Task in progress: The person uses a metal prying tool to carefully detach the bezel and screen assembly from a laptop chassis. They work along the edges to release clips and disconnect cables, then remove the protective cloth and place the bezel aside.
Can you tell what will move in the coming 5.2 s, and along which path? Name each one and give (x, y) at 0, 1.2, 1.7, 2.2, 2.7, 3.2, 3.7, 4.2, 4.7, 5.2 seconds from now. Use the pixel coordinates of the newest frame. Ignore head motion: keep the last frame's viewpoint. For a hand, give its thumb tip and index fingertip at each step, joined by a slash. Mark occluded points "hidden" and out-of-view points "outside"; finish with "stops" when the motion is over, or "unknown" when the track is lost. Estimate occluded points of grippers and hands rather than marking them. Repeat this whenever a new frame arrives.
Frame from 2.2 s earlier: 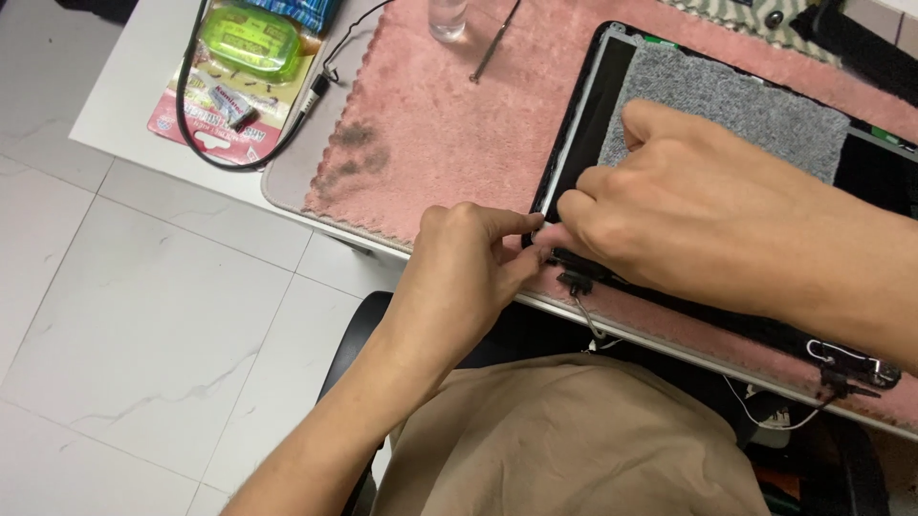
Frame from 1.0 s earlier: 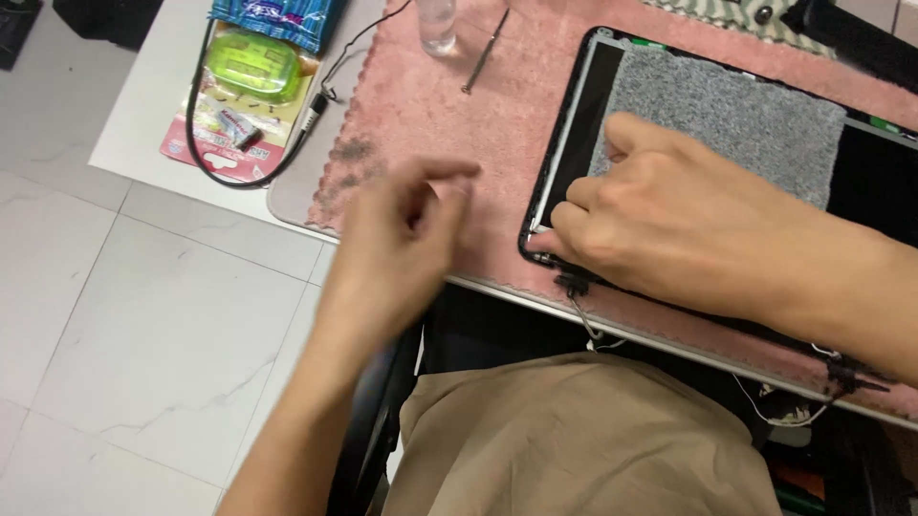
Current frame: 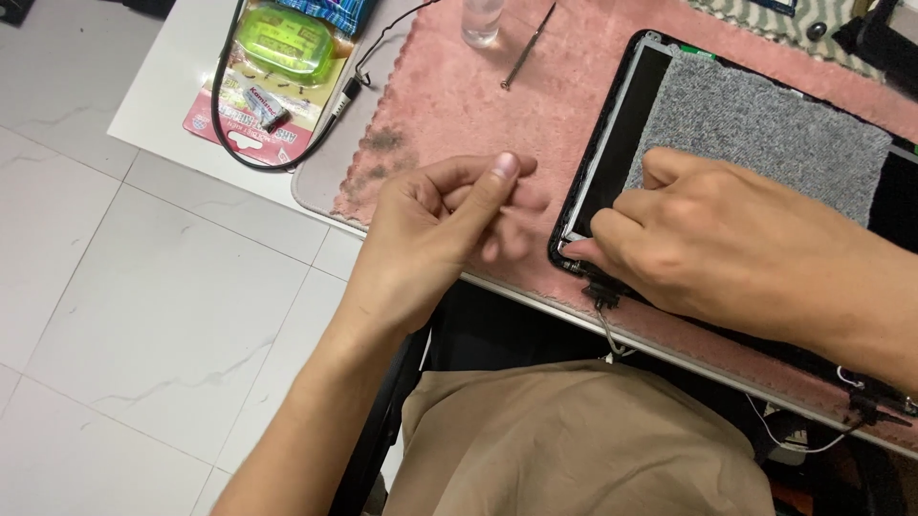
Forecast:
left hand: (512, 167)/(538, 172) (568, 233)/(557, 227) (569, 242)/(565, 241) (590, 277)/(577, 260) (604, 270)/(588, 256) (566, 261)/(572, 272) (562, 266)/(534, 294) (459, 173)/(477, 122) (465, 151)/(485, 113) (434, 134)/(431, 206)
right hand: (573, 261)/(643, 260) (566, 260)/(645, 259) (634, 234)/(653, 277) (626, 243)/(667, 250) (628, 250)/(679, 263) (610, 215)/(640, 252) (594, 229)/(619, 247) (616, 230)/(620, 248) (618, 231)/(609, 233) (608, 218)/(625, 232)

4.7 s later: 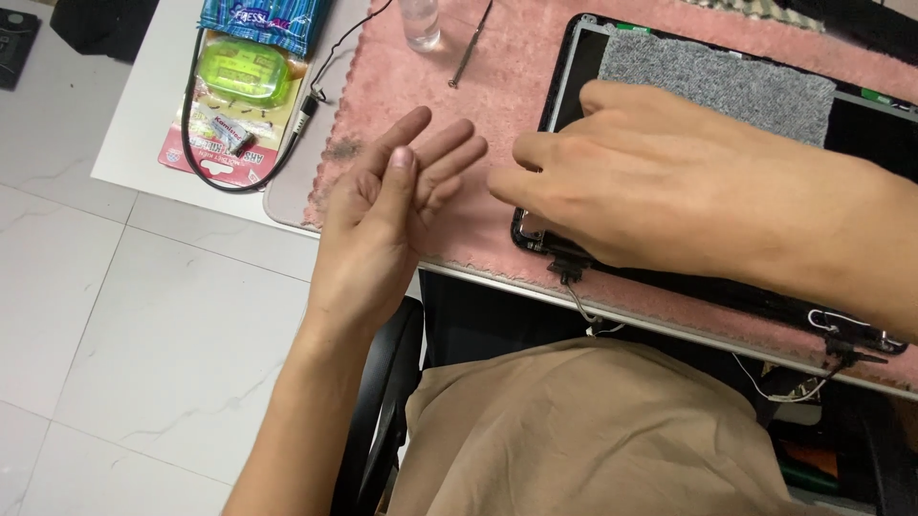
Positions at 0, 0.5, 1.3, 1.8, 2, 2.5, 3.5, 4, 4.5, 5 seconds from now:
thin silver screwdriver: hidden hidden hidden (536, 188) (548, 182) (595, 103) outside outside outside outside
left hand: (404, 148)/(427, 111) (373, 135)/(381, 203) (469, 178)/(475, 150) (482, 180)/(480, 183) (485, 181)/(483, 172) (471, 173)/(476, 158) (601, 3)/(593, 8) outside outside outside/(584, 8)
right hand: (564, 205)/(554, 208) (555, 194)/(573, 206) (586, 219)/(508, 223) (508, 225)/(537, 182) (514, 225)/(517, 174) (535, 217)/(514, 185) outside outside outside outside

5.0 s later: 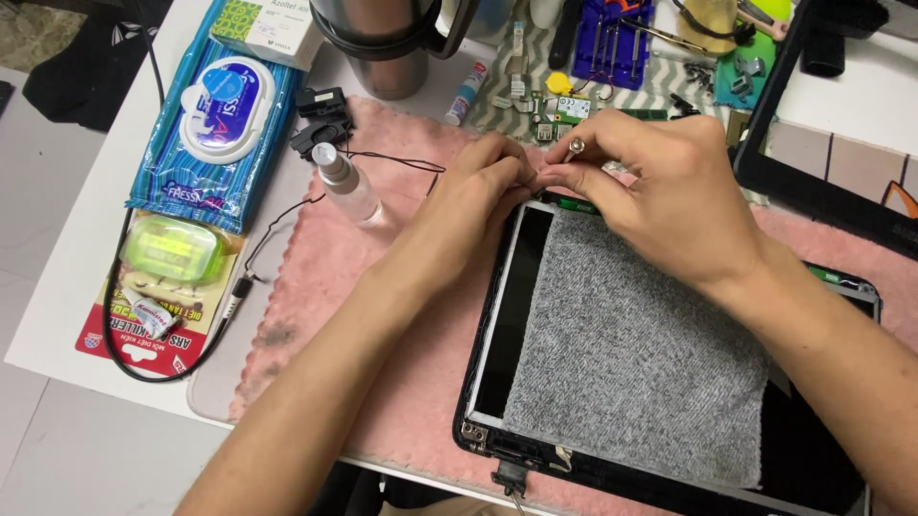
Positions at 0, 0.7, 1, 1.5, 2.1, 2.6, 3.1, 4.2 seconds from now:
grey cloth: (638, 348) (638, 348) (638, 348) (638, 348) (638, 348) (638, 348) (670, 363) (382, 348)
thin silver screwdriver: (569, 153) (545, 106) hidden hidden hidden hidden (777, 219) (791, 236)
left hand: (536, 187)/(524, 198) (534, 189)/(530, 196) (531, 192)/(541, 186) (533, 187)/(531, 191) (527, 193)/(537, 188) (550, 194)/(534, 191) (592, 341)/(578, 273) (281, 339)/(272, 301)
right hand: (542, 176)/(552, 158) (535, 170)/(590, 161) (555, 174)/(569, 162) (527, 189)/(588, 163) (528, 176)/(577, 166) (632, 156)/(657, 152) (820, 225)/(804, 206) (830, 335)/(834, 290)

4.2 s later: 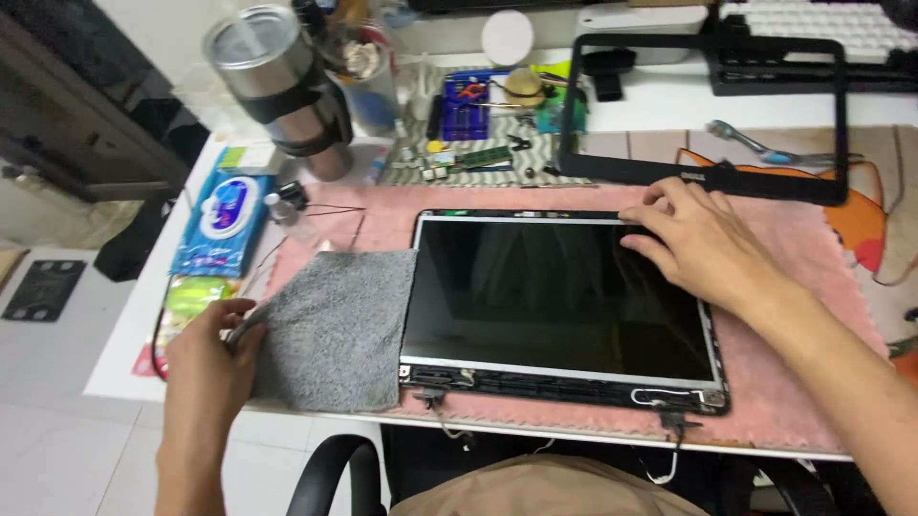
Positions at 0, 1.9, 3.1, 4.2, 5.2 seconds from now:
grey cloth: (333, 330) (314, 307) (299, 308) stops
black Dell screen bezel: (706, 115) hidden (543, 281) (555, 291) (534, 295)
left hand: (260, 328)/(253, 306) (344, 351)/(376, 338) (390, 329)/(390, 305) (391, 345)/(386, 310) (394, 346)/(379, 315)

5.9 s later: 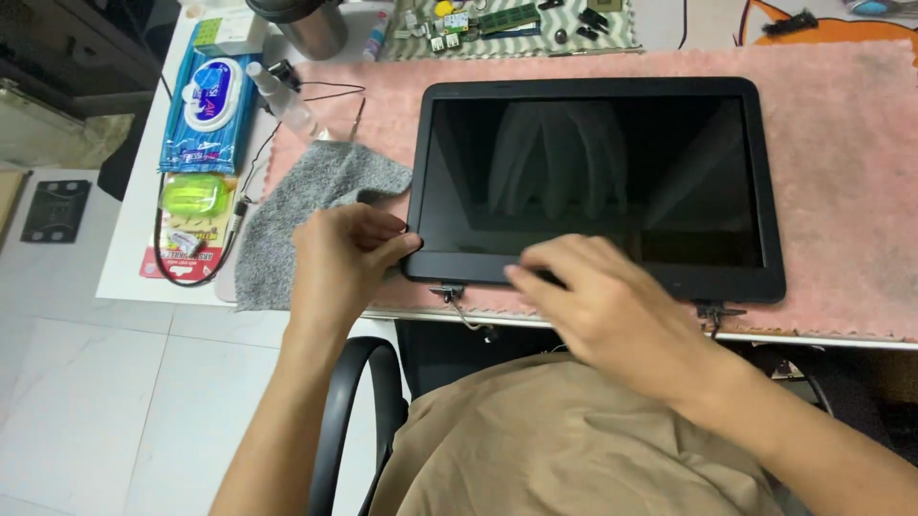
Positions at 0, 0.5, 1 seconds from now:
left hand: (423, 240)/(406, 233) (421, 237)/(411, 233) (455, 294)/(457, 266)
right hand: (540, 288)/(523, 272) (513, 289)/(508, 306) (495, 285)/(483, 276)

